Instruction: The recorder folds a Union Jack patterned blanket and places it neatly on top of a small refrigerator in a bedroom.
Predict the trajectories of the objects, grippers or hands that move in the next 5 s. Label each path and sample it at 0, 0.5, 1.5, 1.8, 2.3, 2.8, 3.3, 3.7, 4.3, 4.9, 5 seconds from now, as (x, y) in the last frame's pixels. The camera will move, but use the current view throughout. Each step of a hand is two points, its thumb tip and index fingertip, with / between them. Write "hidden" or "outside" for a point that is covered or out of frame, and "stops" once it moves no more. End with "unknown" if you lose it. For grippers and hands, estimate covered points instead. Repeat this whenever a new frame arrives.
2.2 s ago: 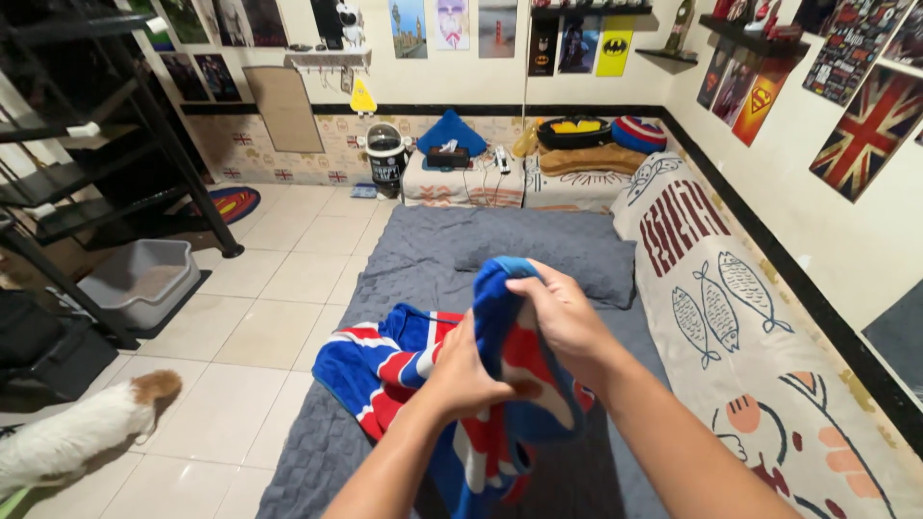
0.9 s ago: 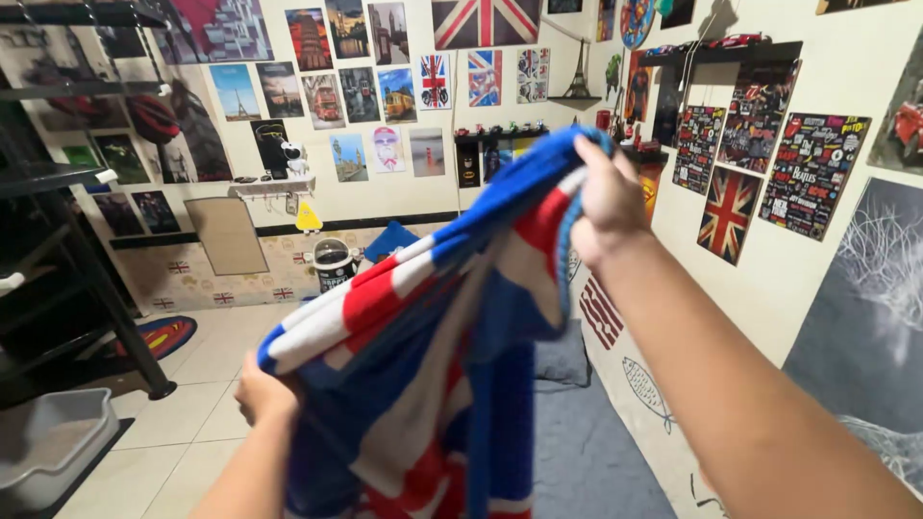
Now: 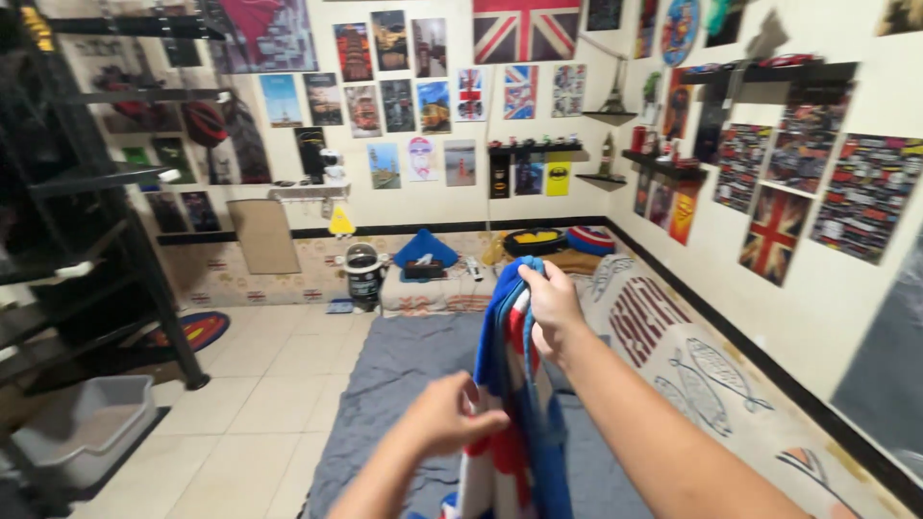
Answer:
Union Jack fleece blanket: (512, 404) (464, 374) (473, 398) (513, 374) (491, 307) (440, 326) (486, 284) (488, 326) (500, 318) (454, 258) (444, 255)
left hand: (502, 423)/(471, 405) (518, 415)/(469, 358) (470, 286)/(471, 272) (526, 257)/(524, 235) (465, 143)/(456, 118) (212, 186)/(189, 176) (234, 259)/(224, 249) (487, 251)/(420, 200) (481, 211)/(447, 197) (379, 122)/(349, 119) (357, 117)/(328, 107)
right hand: (521, 263)/(515, 264) (473, 202)/(471, 217) (558, 421)/(568, 378) (506, 432)/(519, 365) (459, 402)/(518, 361) (534, 316)/(532, 312) (488, 150)/(488, 118) (460, 186)/(446, 166) (492, 286)/(539, 198) (449, 378)/(537, 324) (465, 378)/(513, 344)

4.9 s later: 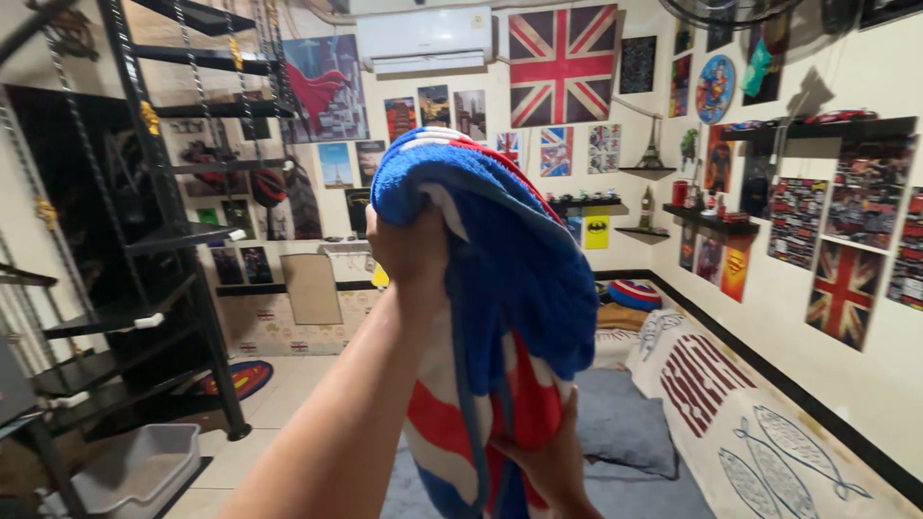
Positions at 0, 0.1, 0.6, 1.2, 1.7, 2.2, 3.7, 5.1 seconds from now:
Union Jack fleece blanket: (498, 317) (488, 315) (463, 373) (538, 385) (537, 388) (503, 366) (485, 416) (466, 373)
left hand: (432, 197)/(405, 194) (415, 194)/(389, 186) (306, 333)/(256, 332) (527, 383)/(503, 306) (566, 321)/(495, 274) (498, 312)/(459, 283) (443, 418)/(415, 379) (387, 325)/(353, 300)
right hand: (493, 439)/(580, 384) (508, 440)/(555, 404) (600, 282)/(609, 283) (509, 216)/(507, 203) (488, 241)/(475, 215) (529, 225)/(522, 190) (493, 247)/(489, 244) (609, 336)/(590, 334)

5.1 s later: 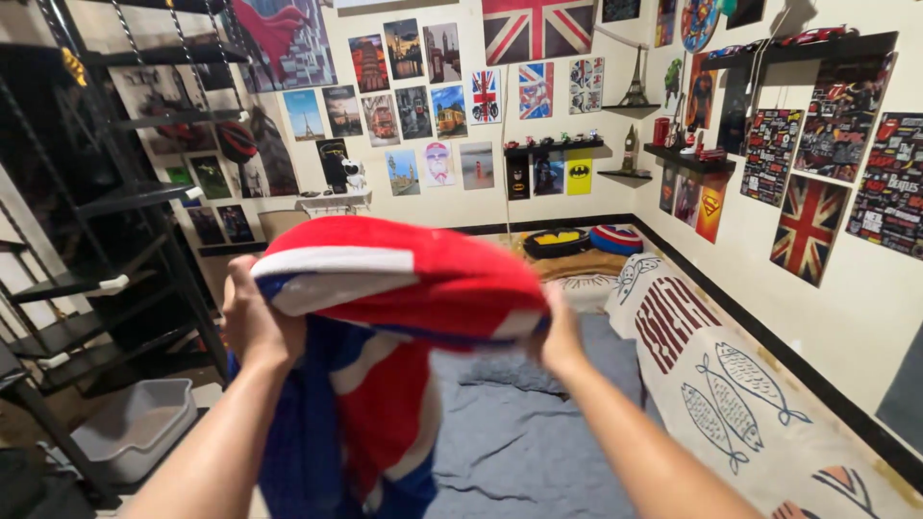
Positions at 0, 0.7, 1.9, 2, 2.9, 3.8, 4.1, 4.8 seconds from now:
Union Jack fleece blanket: (382, 339) (325, 428) outside outside outside outside outside outside
left hand: (295, 290)/(251, 266) (348, 355)/(344, 301) outside outside outside outside outside outside
right hand: (540, 294)/(522, 293) (279, 488)/(349, 383) outside outside outside outside outside outside

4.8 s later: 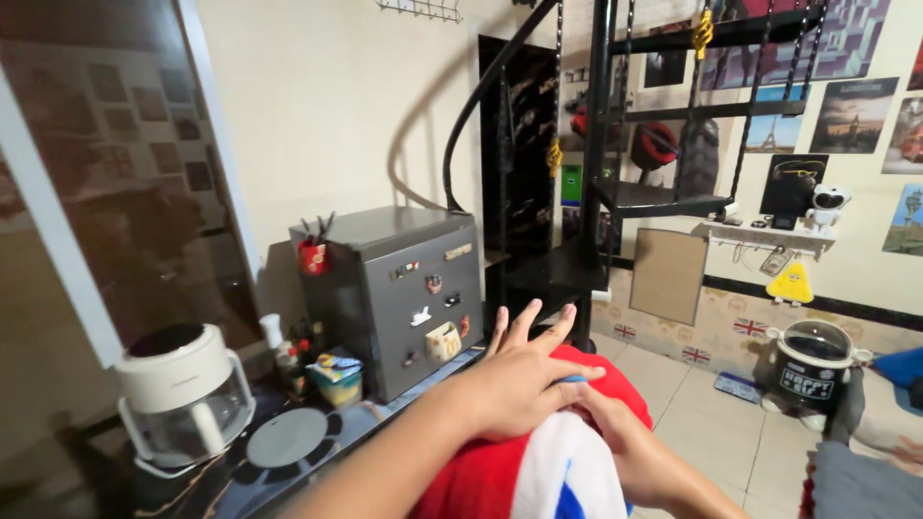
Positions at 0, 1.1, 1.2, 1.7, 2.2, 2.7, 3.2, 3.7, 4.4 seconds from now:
Union Jack fleece blanket: (534, 447) (558, 303) (555, 275) (470, 217) (459, 197) (472, 161) (459, 175) (471, 215) (448, 193)
left hand: (581, 390)/(601, 371) (457, 289)/(446, 285) (451, 298)/(468, 317) (402, 224)/(437, 214) (410, 174)/(442, 169) (430, 128)/(451, 125) (427, 142)/(449, 140) (433, 246)/(427, 231) (423, 222)/(386, 210)
right hand: (557, 462)/(543, 392) (564, 265)/(570, 250) (558, 235)/(565, 215) (485, 228)/(491, 197) (499, 220)/(504, 186) (495, 200)/(513, 173) (478, 200)/(494, 171) (463, 215)/(466, 193) (442, 203)/(440, 185)

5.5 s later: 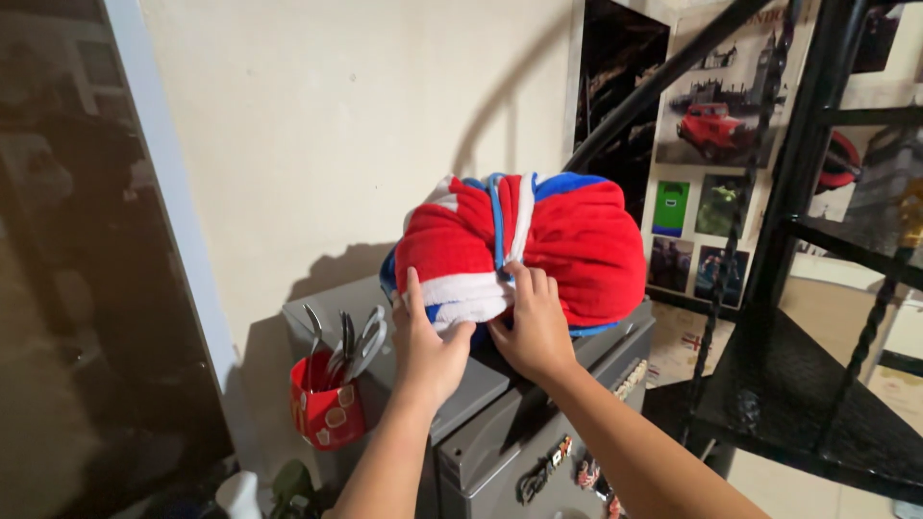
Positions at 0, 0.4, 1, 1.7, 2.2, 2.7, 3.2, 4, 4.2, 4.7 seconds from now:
gray mini fridge door: (555, 454) (555, 454) (555, 454) (555, 454) (555, 454) (555, 454) (538, 454) (547, 448) (547, 451) (551, 473)
left hand: (471, 321)/(405, 267) (470, 321)/(406, 269) (470, 320)/(407, 269) (468, 315)/(406, 267) (457, 317)/(397, 276) (457, 358)/(458, 358) (454, 368)/(461, 356) (460, 378)/(466, 359) stops
right hand: (491, 320)/(508, 265) (492, 319)/(508, 263) (493, 319)/(510, 262) (495, 317)/(510, 260) (489, 335)/(502, 266) (482, 415)/(494, 397) (463, 461)/(492, 414) (465, 471)/(501, 421) stops

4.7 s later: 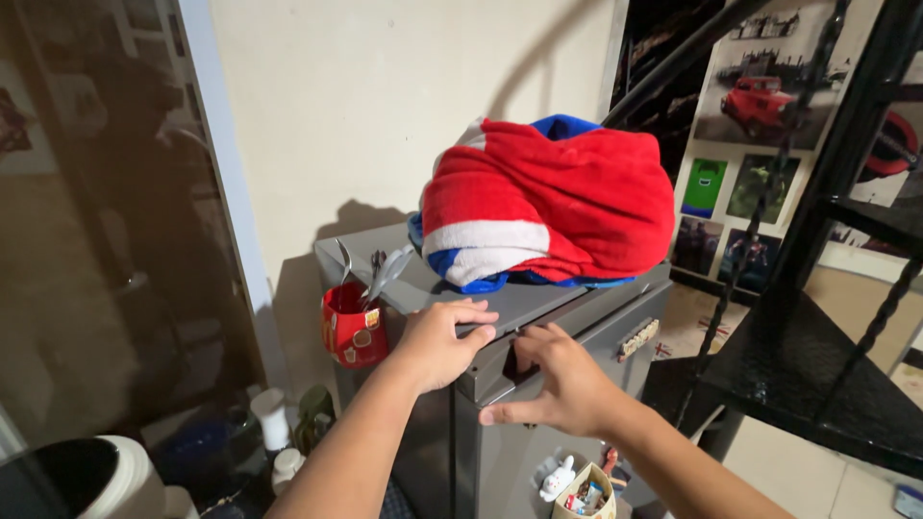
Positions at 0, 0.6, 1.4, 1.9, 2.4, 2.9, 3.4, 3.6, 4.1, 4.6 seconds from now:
gray mini fridge door: (577, 430) (574, 432) (604, 443) (682, 460) (770, 472) (766, 454) (760, 454) (773, 459) (781, 463) (755, 462)
left hand: (488, 334)/(493, 316) (491, 335)/(496, 318) (497, 333)/(499, 319) (511, 332)/(507, 321) (522, 341)/(503, 316) (534, 359)/(507, 295) (519, 371)/(489, 304) stops
right hand: (492, 426)/(529, 378) (494, 428)/(532, 380) (561, 471)/(590, 413) (661, 419)/(703, 436) (831, 425)/(815, 370) (835, 373)/(820, 344) (804, 371)/(805, 341) (811, 374)/(809, 339) (824, 377)/(796, 328) (802, 385)/(761, 343)

